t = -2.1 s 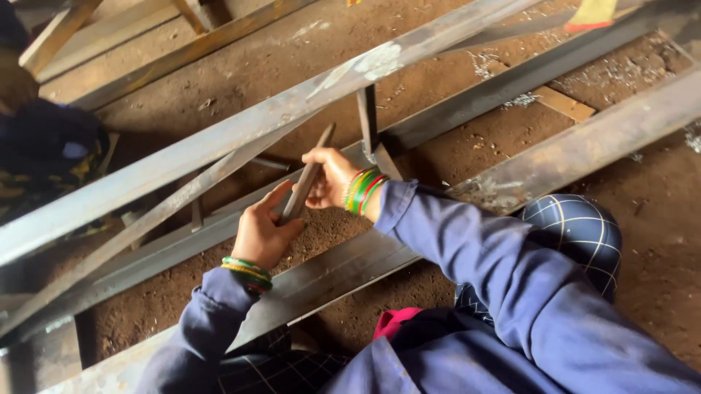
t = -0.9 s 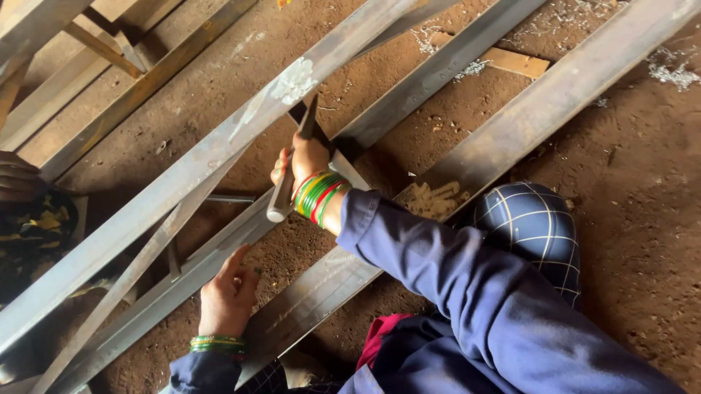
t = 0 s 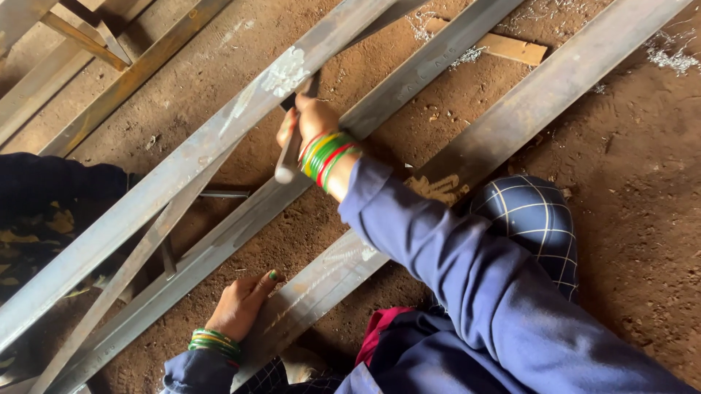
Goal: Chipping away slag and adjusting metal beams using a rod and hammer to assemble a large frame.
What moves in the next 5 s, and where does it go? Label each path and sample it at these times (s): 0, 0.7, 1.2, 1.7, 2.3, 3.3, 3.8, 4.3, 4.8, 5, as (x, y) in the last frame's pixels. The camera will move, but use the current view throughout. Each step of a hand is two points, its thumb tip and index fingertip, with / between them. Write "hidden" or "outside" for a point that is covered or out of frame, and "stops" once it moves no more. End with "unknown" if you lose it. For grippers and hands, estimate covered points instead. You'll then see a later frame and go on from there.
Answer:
steel chisel rod: (296, 129) (289, 143) (304, 132) (297, 142) (340, 106) (354, 65) (357, 66) (361, 74) (374, 55) (353, 70)
left hand: (272, 275)/(277, 284) (272, 275)/(276, 280) (272, 277)/(276, 278) (273, 275)/(279, 275) (269, 274)/(276, 273) (267, 267)/(270, 267) (269, 268)/(272, 263) (266, 271)/(268, 267) (262, 276)/(266, 270) (264, 238)/(249, 210)
right hand: (300, 92)/(297, 107) (286, 111)/(286, 129) (300, 100)/(302, 119) (292, 106)/(293, 123) (337, 78)/(340, 89) (351, 58)/(352, 56) (350, 58)/(352, 56) (356, 64)/(356, 71) (361, 56)/(362, 52) (346, 67)/(357, 52)

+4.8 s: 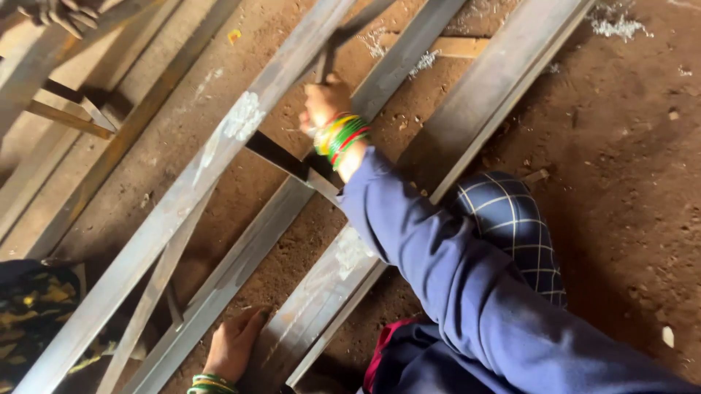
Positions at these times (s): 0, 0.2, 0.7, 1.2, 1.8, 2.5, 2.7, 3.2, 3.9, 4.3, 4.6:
steel chisel rod: (319, 90) (302, 108) (315, 100) (316, 101) (316, 94) (322, 114) (336, 93) (334, 114) (338, 92) (319, 130) (333, 90)
left hand: (259, 316)/(263, 309) (251, 280)/(233, 256) (259, 133)/(221, 102) (250, 140)/(221, 119) (247, 142)/(220, 124) (245, 143)/(215, 124) (243, 144)/(213, 125) (246, 146)/(217, 128) (241, 145)/(213, 128) stops
right hand: (306, 93)/(308, 89) (294, 107)/(301, 92) (299, 98)/(312, 96) (301, 106)/(312, 96) (304, 96)/(305, 104) (312, 119)/(316, 120) (323, 105)/(329, 102) (326, 132)/(324, 110) (326, 107)/(339, 100) (314, 147)/(311, 131) (322, 107)/(331, 102)

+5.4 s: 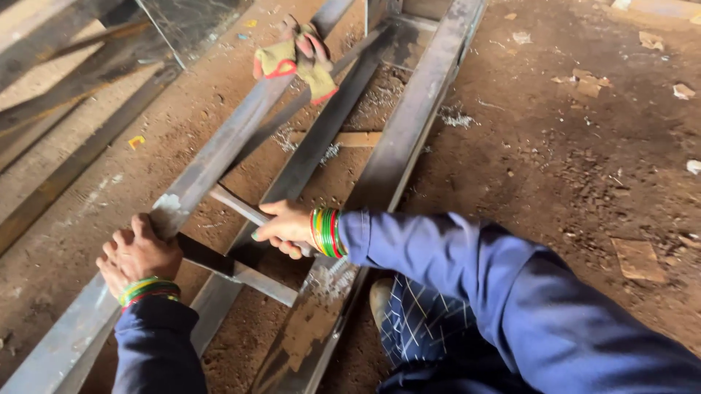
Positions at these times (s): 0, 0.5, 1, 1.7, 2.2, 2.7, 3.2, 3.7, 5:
steel chisel rod: (261, 219) (265, 212) (268, 216) (263, 221) (267, 226) (277, 189) (294, 171) (277, 200) (275, 239)
left hand: (170, 232)/(142, 220) (172, 241)/(139, 225) (177, 241)/(140, 220) (182, 236)/(150, 217) (182, 240)/(149, 217) (181, 239)/(149, 218) (184, 241)/(149, 220) (180, 240)/(151, 220) (178, 239)/(150, 218)
right hand: (259, 232)/(259, 211) (260, 224)/(261, 206) (261, 232)/(267, 203) (264, 239)/(265, 211) (265, 244)/(264, 228) (269, 204)/(280, 200) (281, 182)/(290, 177) (267, 210)/(276, 208) (262, 232)/(265, 237)

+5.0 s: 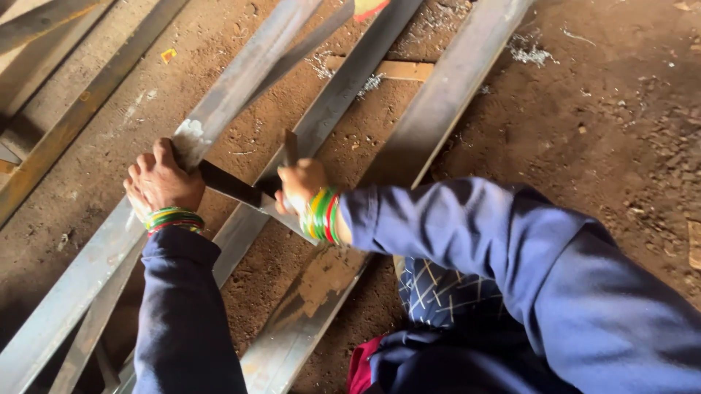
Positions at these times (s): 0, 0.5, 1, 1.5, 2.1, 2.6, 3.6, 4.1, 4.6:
steel chisel rod: (292, 177) (303, 131) (293, 132) (284, 138) (287, 115) (285, 124) (284, 130) (283, 130) (291, 123)
right hand: (279, 168)/(282, 174) (294, 148)/(297, 140) (287, 147)/(292, 139) (280, 139)/(287, 144) (291, 112)/(280, 127) (291, 113)/(284, 139) (283, 115)/(281, 142) (281, 118)/(280, 146) (287, 115)/(286, 142)

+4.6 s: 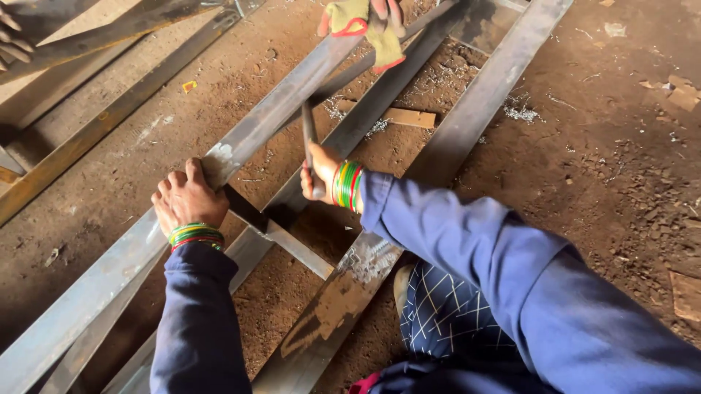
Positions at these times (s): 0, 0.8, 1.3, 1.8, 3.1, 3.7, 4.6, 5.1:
steel chisel rod: (312, 150) (300, 194) (302, 195) (307, 197) (276, 346) (247, 353) (248, 372) (257, 363)
left hand: (220, 189)/(195, 166) (219, 186)/(192, 162) (231, 186)/(201, 156) (231, 187)/(201, 159) (244, 311)/(277, 323) (222, 331)/(243, 334) (224, 349)/(234, 358) (237, 339)/(248, 348)
right hand: (309, 143)/(306, 167) (298, 215)/(313, 182) (299, 225)/(319, 191) (310, 228)/(317, 195) outside/(294, 377) outside/(283, 389) (324, 352)/(272, 326) (335, 325)/(280, 299)

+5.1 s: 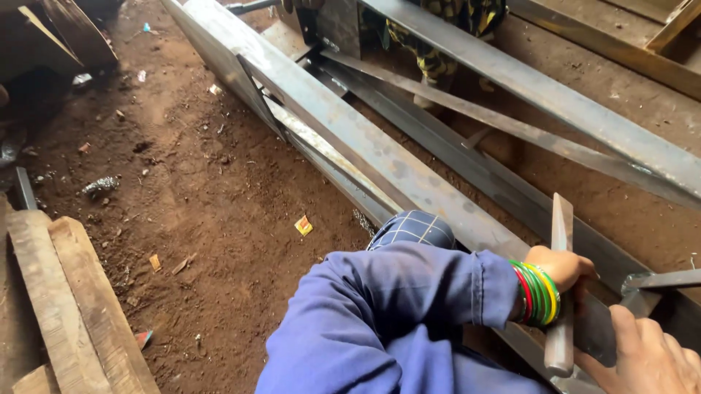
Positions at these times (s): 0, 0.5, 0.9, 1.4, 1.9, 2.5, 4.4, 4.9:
steel chisel rod: (561, 282) (552, 283) (540, 288) (548, 291) (547, 293) (555, 295) hidden hidden
left hand: (595, 268)/(586, 278) (585, 273)/(576, 283) (569, 275)/(568, 286) (577, 280)/(571, 284) (577, 282)/(569, 284) (581, 289)/(582, 290) unknown
right hand: (577, 361)/(616, 307) (583, 360)/(609, 306) outside outside/(623, 324) outside/(629, 325) outside outside outside

